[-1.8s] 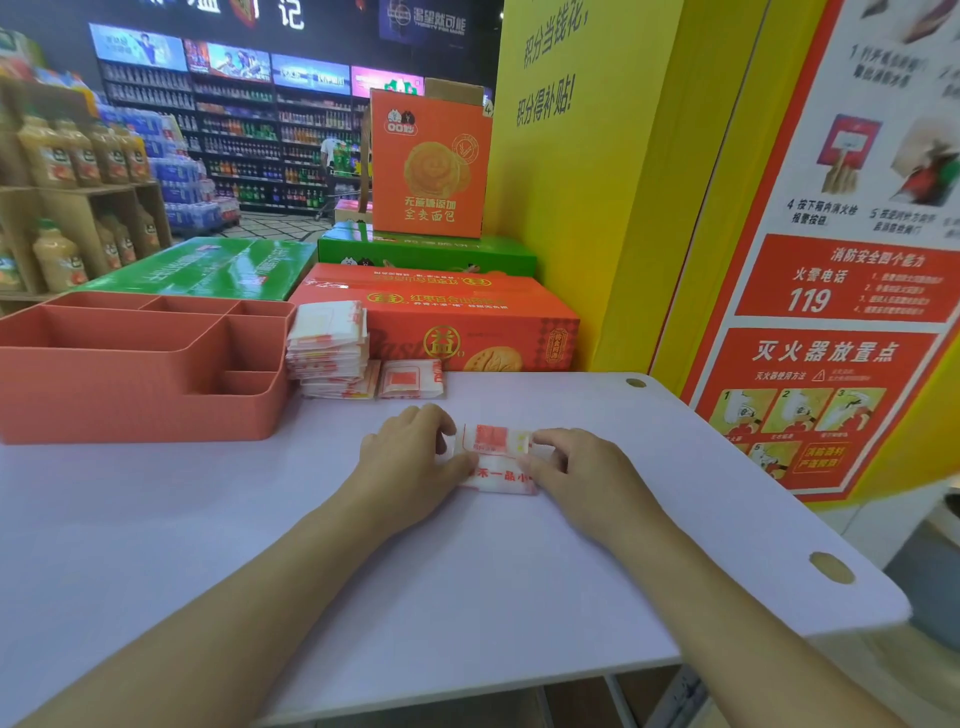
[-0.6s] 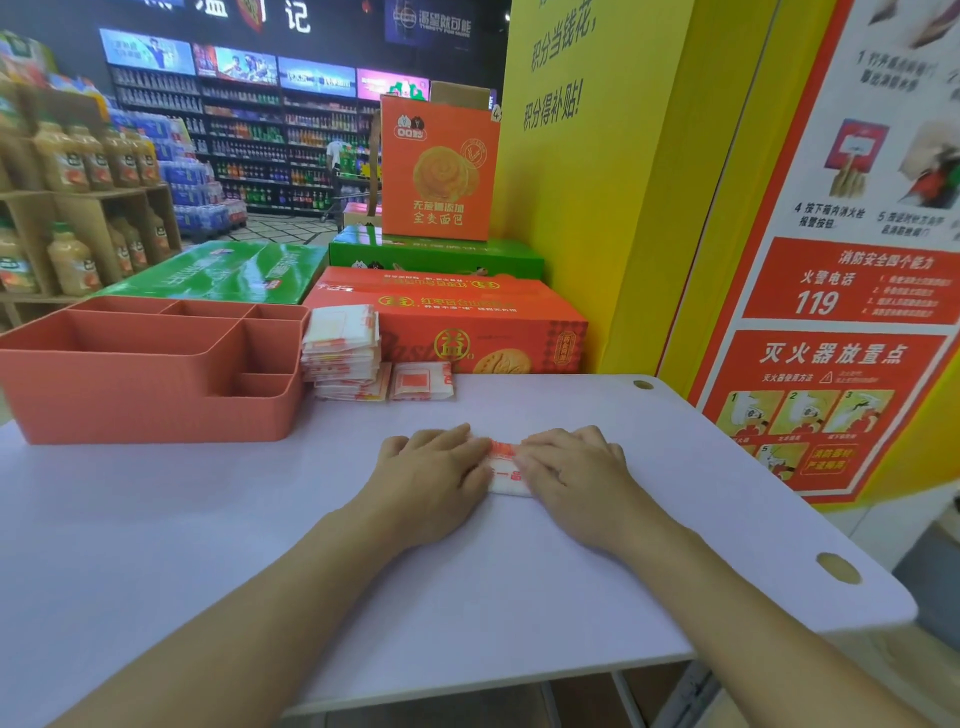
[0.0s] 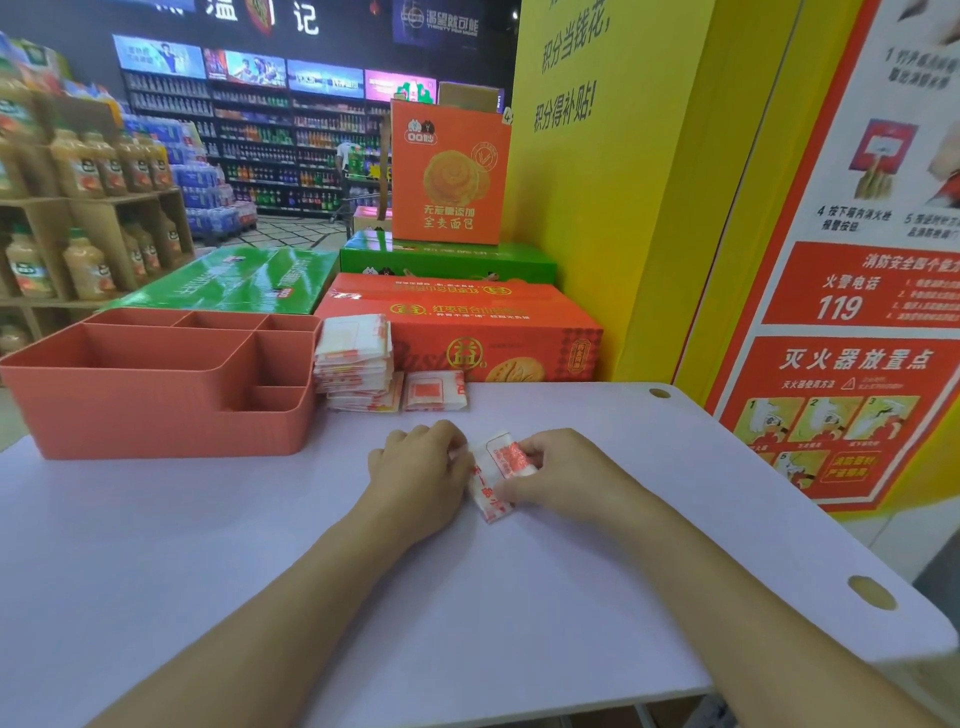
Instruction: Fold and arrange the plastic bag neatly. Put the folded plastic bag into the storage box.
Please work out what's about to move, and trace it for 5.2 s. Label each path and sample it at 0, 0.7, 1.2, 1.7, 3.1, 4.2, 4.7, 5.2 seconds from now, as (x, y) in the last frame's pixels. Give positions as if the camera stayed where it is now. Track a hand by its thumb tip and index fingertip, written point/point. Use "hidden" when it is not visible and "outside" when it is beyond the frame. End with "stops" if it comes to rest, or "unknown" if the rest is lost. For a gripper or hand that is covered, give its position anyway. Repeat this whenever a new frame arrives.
folded white plastic bag with red print: (499, 474) (411, 370) (123, 318) (100, 337) (120, 371) (119, 389) stops
left hand: (465, 447)/(463, 445) (393, 365)/(396, 370) (106, 321)/(105, 323) (87, 315)/(59, 347) (122, 388)/(137, 403) (55, 337)/(49, 341) (67, 312)/(92, 343) (68, 308)/(97, 331)
right hand: (498, 490)/(500, 474) (418, 377)/(409, 376) (285, 365)/(298, 381) (293, 400)/(300, 400) (284, 405)/(298, 416) (283, 390)/(296, 405) (451, 368)/(478, 383) (447, 364)/(449, 373)

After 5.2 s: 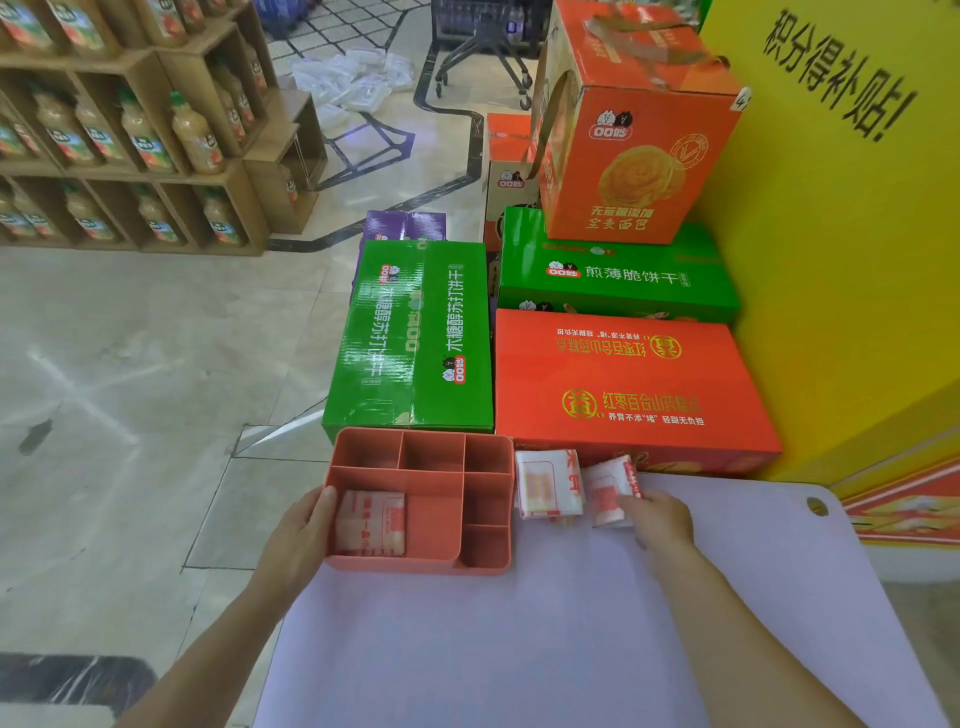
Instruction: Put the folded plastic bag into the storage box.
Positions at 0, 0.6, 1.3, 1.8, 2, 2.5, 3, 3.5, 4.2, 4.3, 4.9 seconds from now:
folded white plastic bag with red print: (612, 491) (437, 468) (374, 520) (420, 529) stops
folded white plastic bag with red print: (549, 482) (549, 482) (549, 482) (549, 482) (548, 483) (582, 473) (622, 483) (626, 481) (558, 448) (537, 449) (474, 475)
folded white plastic bag with red print: hidden hidden hidden hidden hidden (537, 481) (559, 479) (558, 479) (441, 455) (408, 479) (384, 523)
left hand: (332, 486)/(354, 500) (325, 476)/(342, 482) (325, 485)/(322, 474) (496, 480)/(493, 459) (511, 495)/(512, 475) (518, 489)/(510, 479) (528, 503)/(529, 469) (542, 488)/(537, 457) (437, 429)/(433, 419) (404, 452)/(405, 442) (361, 505)/(366, 505)
right hand: (621, 500)/(621, 506) (448, 487)/(451, 468) (380, 525)/(402, 531) (576, 459)/(589, 474) (567, 491)/(564, 500) (599, 479)/(601, 476) (639, 491)/(634, 485) (644, 487)/(639, 483) (576, 458)/(572, 454) (554, 458)/(552, 453) (488, 480)/(488, 476)

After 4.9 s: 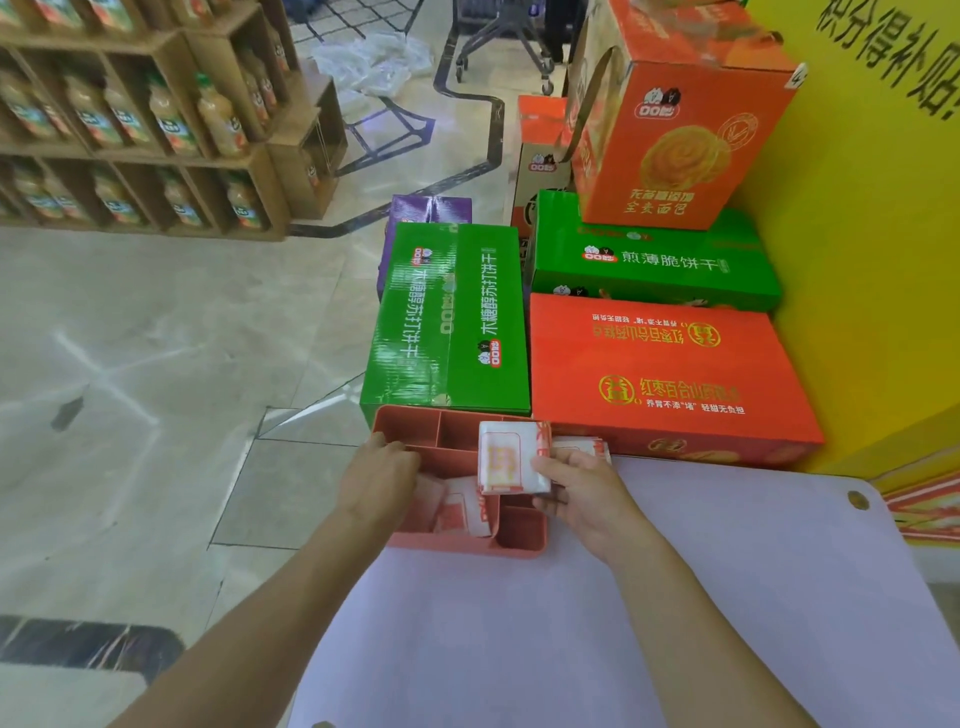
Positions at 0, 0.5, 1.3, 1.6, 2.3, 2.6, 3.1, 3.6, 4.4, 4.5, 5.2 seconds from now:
folded white plastic bag with red print: (514, 456) (454, 473) (465, 504) (465, 504) (465, 504) (465, 504) (465, 504) (465, 504) (465, 504) (465, 504) hidden
folded white plastic bag with red print: (582, 450) (582, 450) (582, 450) (582, 450) (588, 466) (633, 454) (668, 468) (679, 472) (575, 441) (547, 441) (454, 494)
folded white plastic bag with red print: hidden hidden hidden hidden hidden (575, 468) (575, 468) (591, 474) (444, 463) (414, 483) (400, 496)
left hand: (399, 483)/(404, 483) (373, 455)/(366, 440) (381, 446)/(374, 425) (457, 432)/(455, 411) (552, 473)/(553, 444) (565, 471)/(561, 464) (591, 479)/(599, 459) (578, 484)/(585, 451) (436, 448)/(435, 415) (405, 462)/(404, 428) (377, 465)/(365, 438)
right hand: (529, 461)/(529, 457) (470, 482)/(474, 467) (488, 474)/(491, 489) (594, 452)/(597, 452) (604, 476)/(602, 474) (650, 467)/(647, 461) (689, 479)/(681, 474) (699, 481)/(692, 475) (595, 456)/(587, 450) (568, 456)/(562, 448) (477, 493)/(481, 498)

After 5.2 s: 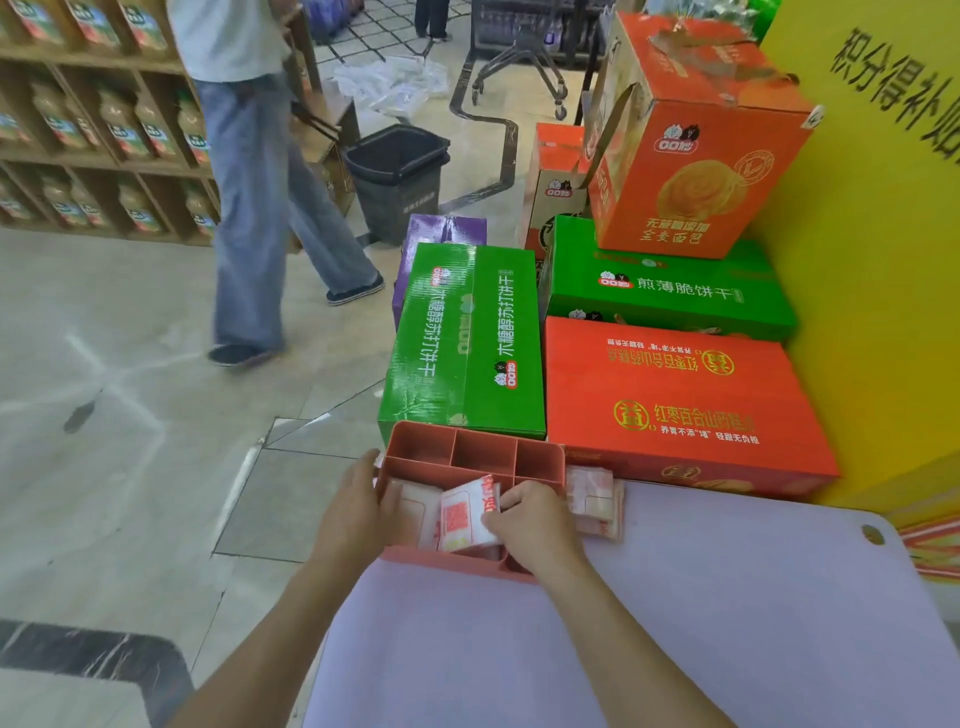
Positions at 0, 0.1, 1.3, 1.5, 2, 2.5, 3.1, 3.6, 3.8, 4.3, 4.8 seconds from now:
folded white plastic bag with red print: (591, 492) (591, 492) (594, 468) (521, 480) (464, 516) (481, 524) stops
folded white plastic bag with red print: hidden hidden (595, 508) (595, 508) (595, 508) (595, 508) (607, 500) (697, 506) (714, 512) (724, 517) (697, 485)
folded white plastic bag with red print: hidden hidden hidden hidden hidden hidden hidden (616, 497) (600, 496) (615, 525) (608, 498)
left hand: (394, 483)/(381, 456) (387, 478)/(389, 469) (382, 470)/(402, 488) (382, 470)/(403, 485) (382, 471)/(400, 488) (451, 453)/(439, 432) (543, 481)/(538, 461) (601, 507)/(607, 486) (601, 511)/(588, 491) (609, 527)/(583, 493) (609, 509)/(599, 493)
right hand: (493, 515)/(496, 521) (491, 515)/(495, 516) (599, 485)/(594, 479) (532, 497)/(528, 494) (475, 521)/(495, 513) (602, 488)/(603, 489) (605, 519)/(602, 510) (703, 523)/(698, 509) (720, 530)/(713, 514) (730, 533)/(723, 518) (706, 501)/(698, 486)

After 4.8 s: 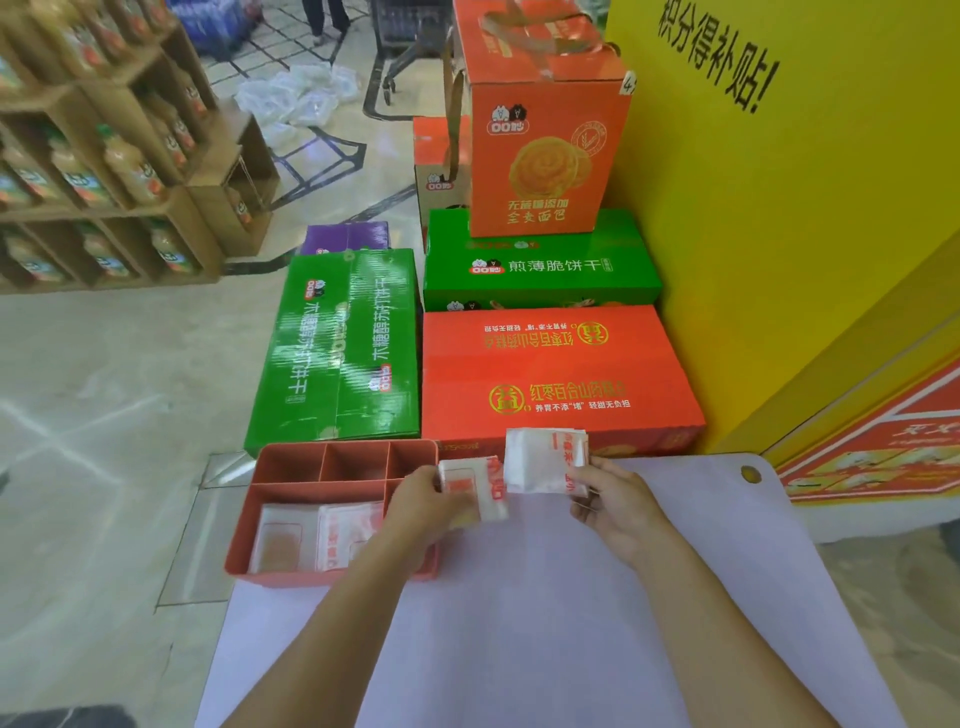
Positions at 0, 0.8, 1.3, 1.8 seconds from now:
folded white plastic bag with red print: (546, 461) (341, 507) (307, 533) (309, 539)
folded white plastic bag with red print: (473, 488) (287, 531) (272, 532) (272, 534)
left hand: (472, 498)/(464, 484) (271, 530)/(259, 525) (254, 515)/(233, 511) (243, 518)/(238, 511)
right hand: (566, 473)/(562, 459) (380, 512)/(375, 500) (345, 534)/(356, 526) (355, 503)/(379, 503)

